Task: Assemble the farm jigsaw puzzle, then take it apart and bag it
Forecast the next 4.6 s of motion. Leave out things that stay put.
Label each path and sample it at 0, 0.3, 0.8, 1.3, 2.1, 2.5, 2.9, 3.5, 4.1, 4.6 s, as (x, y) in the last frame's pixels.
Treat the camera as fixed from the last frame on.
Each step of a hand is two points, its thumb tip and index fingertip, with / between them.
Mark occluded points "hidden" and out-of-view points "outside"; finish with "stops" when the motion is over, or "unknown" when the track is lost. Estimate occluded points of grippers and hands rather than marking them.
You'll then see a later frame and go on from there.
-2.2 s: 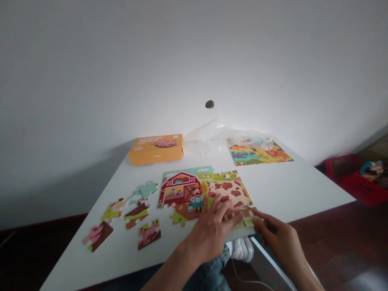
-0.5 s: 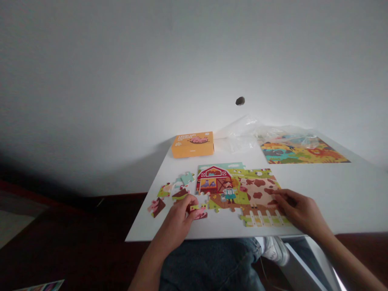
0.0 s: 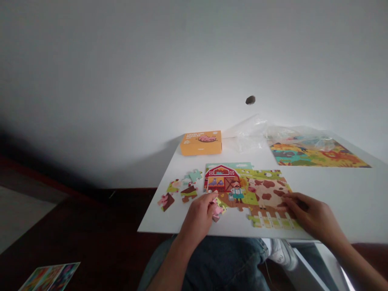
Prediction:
pink pig puzzle piece with green edge: (218, 209) (201, 210) (213, 215) (211, 214) (187, 212) stops
brown path puzzle piece with green stripe: (189, 192) (189, 192) (189, 192) (189, 192) (191, 192) (205, 200) (207, 199) (209, 193) (217, 187) (216, 188)
left hand: (212, 204)/(219, 194) (195, 203)/(202, 195) (216, 216)/(210, 202) (208, 221)/(219, 210) (190, 198)/(189, 190) (199, 198)/(203, 198) (201, 198)/(205, 197) (203, 190)/(207, 187) (219, 181)/(222, 177) (180, 186)/(176, 184)
right hand: (287, 201)/(286, 198) (287, 201)/(286, 199) (288, 202)/(286, 199) (288, 202)/(286, 199) (288, 202)/(287, 200) (287, 201)/(286, 199) (286, 202)/(286, 200) (287, 201)/(285, 200) (287, 202)/(287, 201) (264, 196)/(260, 193)

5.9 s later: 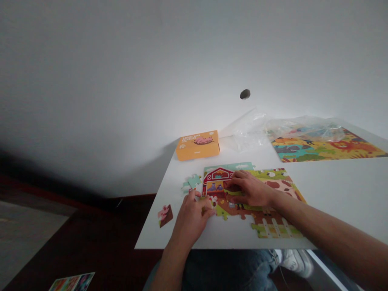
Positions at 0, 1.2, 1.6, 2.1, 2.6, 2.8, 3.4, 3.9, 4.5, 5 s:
pink pig and brown mud corner piece: (165, 215) (165, 215) (165, 215) (165, 215) (165, 212) (165, 212) (214, 227) (215, 226) (210, 230) (210, 232)
left hand: (212, 209)/(213, 203) (204, 204)/(205, 200) (213, 207)/(217, 201) (208, 208)/(210, 198) (168, 215)/(164, 211) (167, 212)/(161, 203) (218, 226)/(216, 209) (218, 242)/(220, 223) (210, 242)/(214, 227) (210, 244)/(209, 226)

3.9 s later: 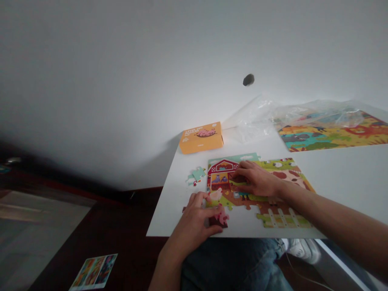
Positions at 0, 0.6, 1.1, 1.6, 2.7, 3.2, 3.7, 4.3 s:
pink pig puzzle piece with green edge: (185, 210) (185, 210) (185, 210) (185, 210) (185, 210) (189, 215) (199, 206) (227, 211)
left hand: (223, 231)/(224, 213) (216, 231)/(218, 217) (215, 233)/(213, 216) (214, 224)/(218, 209) (205, 229)/(221, 212) (194, 218)/(184, 209) (201, 209)/(197, 198) (223, 204)/(230, 203)
right hand: (236, 190)/(234, 180) (237, 189)/(234, 179) (236, 188)/(235, 180) (237, 189)/(235, 180) (237, 188)/(234, 179) (237, 188)/(235, 180) (237, 186)/(235, 180) (233, 195)/(229, 193)

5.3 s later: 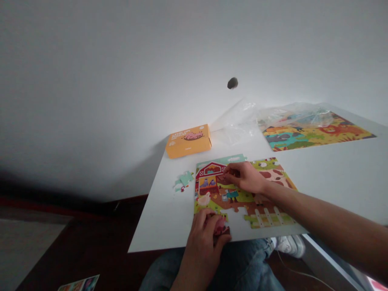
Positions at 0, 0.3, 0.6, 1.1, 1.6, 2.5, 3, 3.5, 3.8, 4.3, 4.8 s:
brown path puzzle piece with green stripe: (227, 180) (227, 180) (226, 181) (226, 181) (231, 175) (223, 204) (234, 217) (237, 219) (237, 219) (230, 218) (230, 218)
light teal sky corner piece: (184, 180) (184, 180) (184, 180) (184, 180) (184, 180) (184, 180) (184, 180) (184, 180) (184, 180) (189, 179) (201, 177)
left hand: (225, 235)/(222, 221) (224, 229)/(221, 216) (219, 231)/(228, 217) (215, 239)/(225, 219) (224, 227)/(224, 207) (220, 209)/(215, 206) (220, 218)/(223, 215) (230, 227)/(233, 215) (231, 228)/(235, 218) (189, 184)/(187, 176) (200, 177)/(200, 167)
right hand: (226, 177)/(225, 178) (225, 177)/(225, 179) (225, 178)/(227, 181) (226, 192)/(227, 182) (231, 177)/(235, 179) (228, 196)/(238, 203) (242, 215)/(247, 221) (243, 214)/(252, 219) (244, 215)/(253, 216) (256, 137)/(261, 147) (226, 175)/(221, 164)

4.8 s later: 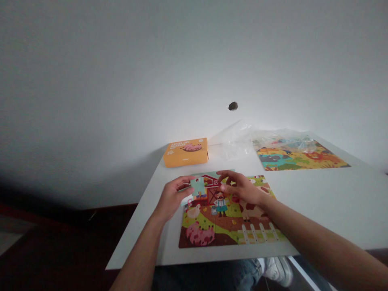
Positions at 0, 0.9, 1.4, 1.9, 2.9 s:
light teal sky corner piece: (196, 188) (226, 171) (228, 167) (244, 173) (247, 175)
left hand: (196, 189)/(196, 178) (220, 162)/(217, 157) (225, 160)/(223, 156) (235, 176)/(239, 175) (240, 180)/(244, 174)
right hand: (221, 189)/(217, 177) (236, 171)/(235, 168) (236, 174)/(233, 167) (248, 167)/(249, 166) (253, 171)/(251, 164)

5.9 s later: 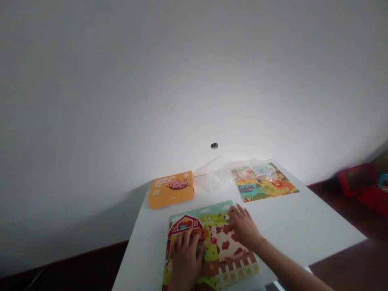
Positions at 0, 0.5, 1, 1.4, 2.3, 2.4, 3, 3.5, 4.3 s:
light teal sky corner piece: (226, 209) (227, 207) (228, 204) (218, 208) (200, 209) (195, 211) (196, 210) (199, 212) (208, 205)
red barn roof and sky puzzle pieces: (181, 221) (181, 221) (182, 221) (180, 221) (190, 219) (187, 219) (185, 217) (181, 226) (194, 211)
left hand: (198, 242)/(200, 231) (186, 224)/(185, 210) (179, 223)/(183, 216) (174, 221)/(177, 220) (188, 222)/(191, 209) (188, 221)/(190, 211) (187, 216)/(188, 214) (184, 225)/(184, 226) (197, 205)/(193, 203)
right hand: (234, 228)/(227, 210) (224, 211)/(223, 203) (224, 203)/(222, 197) (216, 220)/(214, 202) (199, 217)/(202, 207) (197, 219)/(197, 206) (195, 216)/(195, 209) (199, 214)/(199, 210) (205, 205)/(207, 205)

